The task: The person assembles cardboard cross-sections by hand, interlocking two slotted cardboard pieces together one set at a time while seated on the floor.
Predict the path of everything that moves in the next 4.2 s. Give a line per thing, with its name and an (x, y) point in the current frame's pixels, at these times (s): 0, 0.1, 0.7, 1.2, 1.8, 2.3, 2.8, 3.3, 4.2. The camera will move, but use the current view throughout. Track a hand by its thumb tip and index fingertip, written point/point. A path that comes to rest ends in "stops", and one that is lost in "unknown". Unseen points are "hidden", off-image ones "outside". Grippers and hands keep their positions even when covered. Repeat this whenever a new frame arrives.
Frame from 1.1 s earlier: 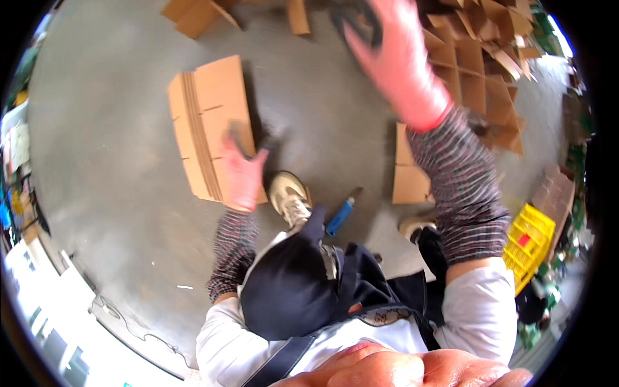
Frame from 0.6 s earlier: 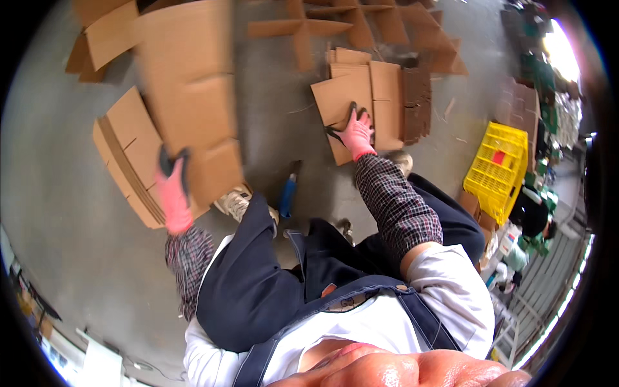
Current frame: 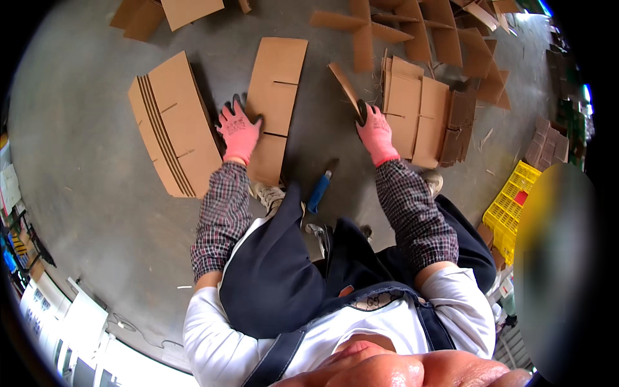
long slotted cardboard piece: (274, 106) (275, 103) (280, 92) (289, 79) (284, 95) (291, 89) (294, 81) (301, 85) hidden
short slotted cardboard piece: (346, 90) (346, 94) (345, 92) (255, 81) (292, 85) (301, 77) (302, 67) (307, 71) hidden
short slotted cardboard piece: (404, 106) (404, 106) (404, 106) (404, 106) (404, 106) (393, 108) (254, 124) (265, 106) hidden
long slotted cardboard piece: (184, 122) (184, 122) (184, 122) (184, 122) (184, 122) (184, 122) (184, 122) (184, 122) (201, 117)
left hand: (262, 118)/(235, 98) (294, 125)/(267, 96) (271, 108)/(263, 85) (271, 115)/(271, 91) (264, 153)/(249, 130) (264, 135)/(256, 119) (272, 125)/(271, 117) (278, 131)/(257, 111) (219, 150)/(179, 147)
right hand: (356, 120)/(366, 101) (353, 131)/(363, 112) (345, 132)/(358, 105) (304, 113)/(283, 96) (382, 135)/(404, 123) (409, 129)/(417, 115) (293, 166)/(273, 152) (300, 126)/(287, 108) (374, 131)/(392, 116)

